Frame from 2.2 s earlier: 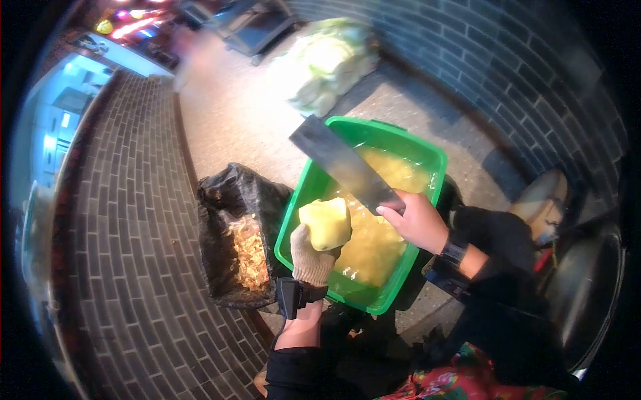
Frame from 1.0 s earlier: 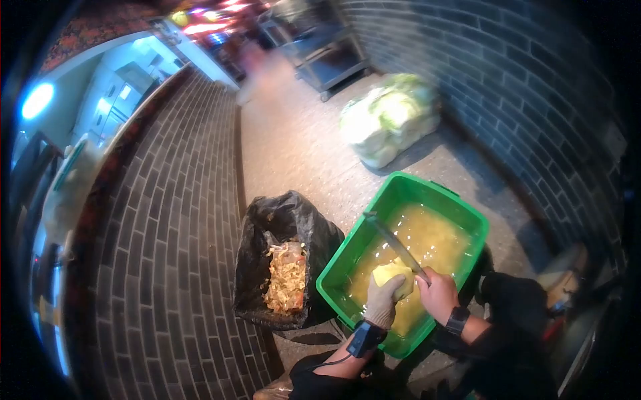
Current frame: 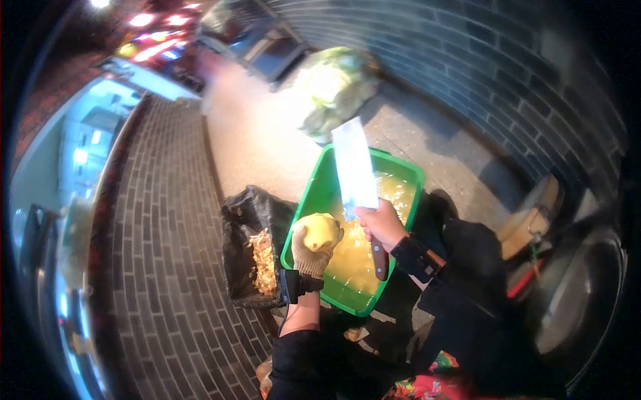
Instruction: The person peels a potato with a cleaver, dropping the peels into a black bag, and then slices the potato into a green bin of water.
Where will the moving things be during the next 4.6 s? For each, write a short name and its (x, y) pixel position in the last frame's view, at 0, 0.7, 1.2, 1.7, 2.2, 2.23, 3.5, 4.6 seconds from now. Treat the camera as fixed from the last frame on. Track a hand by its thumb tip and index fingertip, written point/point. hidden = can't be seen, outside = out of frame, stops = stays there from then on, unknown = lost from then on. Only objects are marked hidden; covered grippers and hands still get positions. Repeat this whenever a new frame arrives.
steel cleaver: (357, 175) (346, 232) (388, 269) (387, 275) (386, 265) (386, 263) (380, 265) (378, 267)
peeled potato: (317, 232) (310, 295) (300, 299) (303, 274) (299, 261) (300, 260) (296, 270) (299, 269)
left hand: (301, 227)/(319, 215) (292, 291)/(309, 279) (285, 295)/(298, 287) (292, 267)/(303, 262) (287, 257)/(298, 247) (288, 256)/(298, 247) (283, 266)/(292, 257) (284, 264)/(294, 257)
right hand: (355, 210)/(358, 209) (370, 253)/(370, 246) (388, 288)/(391, 278) (400, 288)/(400, 287) (402, 283)/(409, 287) (403, 281)/(409, 286) (393, 283)/(399, 285) (391, 283)/(397, 287)

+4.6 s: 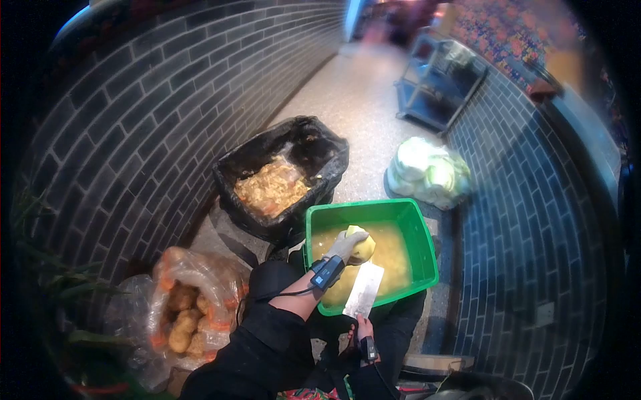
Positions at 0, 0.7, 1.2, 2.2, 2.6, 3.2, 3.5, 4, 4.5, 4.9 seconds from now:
steel cleaver: (363, 295) (413, 228) (392, 223) (402, 231) (403, 228) (399, 224) (388, 229) (386, 228) (394, 225) (406, 225)
peeled potato: (359, 244) (375, 241) (375, 244) (390, 248) (394, 243) (389, 228) (383, 229) (385, 236) (384, 240) (388, 243)
left hand: (365, 232)/(358, 231) (372, 226)/(373, 221) (377, 218)/(386, 234) (396, 240)/(387, 230) (398, 257)/(397, 231) (399, 239)/(393, 216) (387, 239)/(389, 219) (394, 244)/(390, 227) (394, 240)/(386, 227) (397, 251)/(392, 235)
right hand: (360, 313)/(356, 318) (409, 254)/(410, 254) (399, 254)/(397, 254) (391, 257)/(389, 255) (393, 255)/(393, 254) (410, 248)/(410, 245) (405, 251)/(405, 247) (400, 250)/(399, 246) (397, 249)/(398, 245) (408, 252)/(406, 253)

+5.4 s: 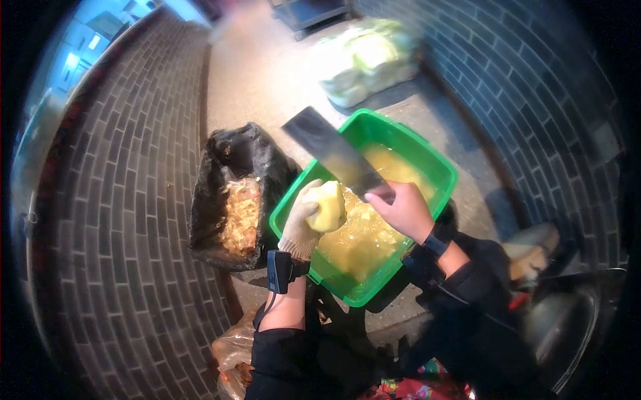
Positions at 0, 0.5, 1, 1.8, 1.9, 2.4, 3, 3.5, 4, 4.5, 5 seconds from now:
steel cleaver: (343, 162) (328, 193) (322, 188) (355, 150) (342, 162) (332, 179) (354, 154) (385, 144) (343, 170) (333, 180) (369, 167)
peeled potato: (324, 206) (325, 209) (334, 212) (326, 194) (326, 198) (331, 208) (337, 203) (325, 196) (325, 202) (339, 218) (325, 200)
left hand: (314, 202)/(319, 181) (337, 216)/(321, 186) (338, 207)/(328, 189) (308, 189)/(321, 174) (311, 192)/(321, 178) (324, 202)/(331, 187) (330, 200)/(333, 182) (309, 190)/(326, 181) (303, 189)/(323, 186) (322, 198)/(339, 201) (306, 199)/(322, 182)
right hand: (370, 196)/(370, 192) (358, 208)/(358, 205) (359, 210)/(359, 206) (376, 188)/(375, 187) (370, 193)/(372, 192) (362, 202)/(367, 202) (366, 194)/(367, 192) (381, 183)/(381, 182) (365, 202)/(369, 202) (359, 212)/(363, 213) (375, 194)/(375, 191)

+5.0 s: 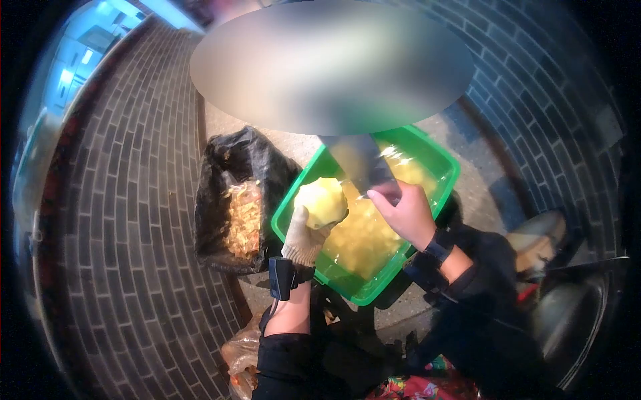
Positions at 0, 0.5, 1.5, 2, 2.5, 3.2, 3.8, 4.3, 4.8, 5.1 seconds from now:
steel cleaver: (365, 166) (339, 169) (324, 171) (362, 157) (390, 161) (352, 169) (344, 167) (335, 188) (326, 190) (327, 175)
peeled potato: (322, 202) (328, 202) (326, 214) (344, 209) (343, 206) (334, 205) stops
left hand: (302, 203)/(318, 184) (318, 210)/(327, 183) (300, 205)/(329, 190) (335, 217)/(340, 188) (330, 201)/(343, 191) (336, 206)/(330, 186) (309, 196)/(327, 187) (347, 209)/(321, 185) (342, 207)/(329, 187) (342, 205)/(323, 186)
right hand: (372, 193)/(372, 190) (374, 193)/(377, 190) (354, 202)/(358, 198) (369, 190)/(372, 190) (395, 180)/(398, 178) (378, 195)/(381, 189) (373, 198)/(376, 195) (372, 204)/(374, 201) (362, 206)/(362, 202) (360, 201)/(361, 198)

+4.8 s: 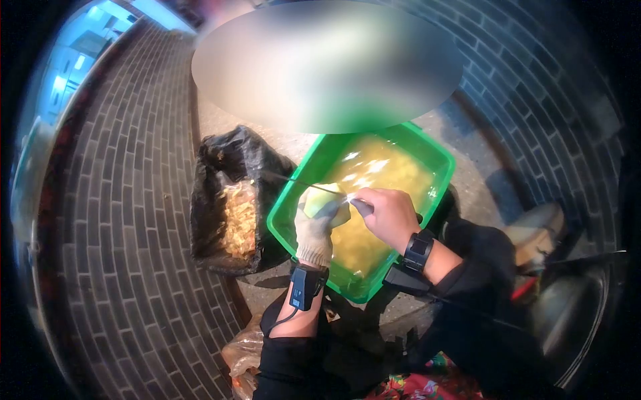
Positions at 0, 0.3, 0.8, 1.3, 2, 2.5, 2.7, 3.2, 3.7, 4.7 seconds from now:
steel cleaver: (319, 188) (320, 173) (331, 163) (356, 154) (316, 198) (313, 202) (315, 200) (326, 177) (380, 166) (333, 173)
peeled potato: (324, 203) (326, 200) (320, 198) (321, 199) (327, 202) (324, 205) (328, 204) (334, 204) (348, 204) (326, 208)
left hand: (336, 205)/(323, 185) (337, 203)/(317, 185) (300, 199)/(317, 180) (301, 197)/(321, 178) (347, 215)/(320, 186) (346, 219)/(324, 191) (350, 217)/(324, 190) (353, 210)/(329, 189) (367, 209)/(347, 193) (336, 216)/(323, 185)
right hand: (357, 204)/(357, 199) (354, 198)/(355, 195) (363, 193)/(366, 190) (370, 186)/(374, 182) (367, 206)/(364, 202) (359, 211)/(353, 207) (361, 211)/(355, 205) (359, 201)/(360, 197) (390, 183)/(392, 175) (370, 196)/(374, 189)

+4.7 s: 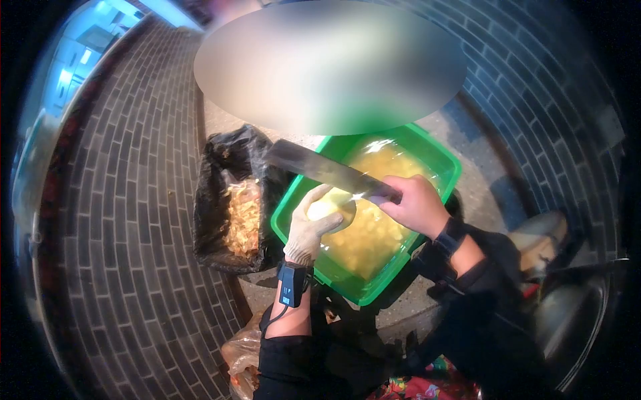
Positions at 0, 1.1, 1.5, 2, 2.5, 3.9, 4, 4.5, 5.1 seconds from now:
steel cleaver: (340, 175) (348, 163) (382, 155) (408, 148) (373, 159) (328, 189) (328, 188) (347, 173) (371, 171)
peeled potato: (332, 209) (347, 206) (354, 205) (328, 191) (319, 195) (329, 207) (329, 207) (343, 204) (372, 202)
left hand: (341, 217)/(328, 187) (359, 214)/(344, 186) (373, 217)/(338, 179) (317, 187)/(331, 178) (295, 195)/(317, 180) (342, 205)/(330, 193) (340, 204)/(332, 195) (356, 199)/(340, 192) (384, 200)/(372, 189)
right hand: (376, 199)/(379, 192) (371, 197)/(376, 187) (383, 186)/(387, 180) (400, 164)/(403, 159) (379, 185)/(380, 177) (364, 213)/(367, 212) (364, 214)/(368, 213) (372, 203)/(376, 202) (402, 200)/(404, 198)

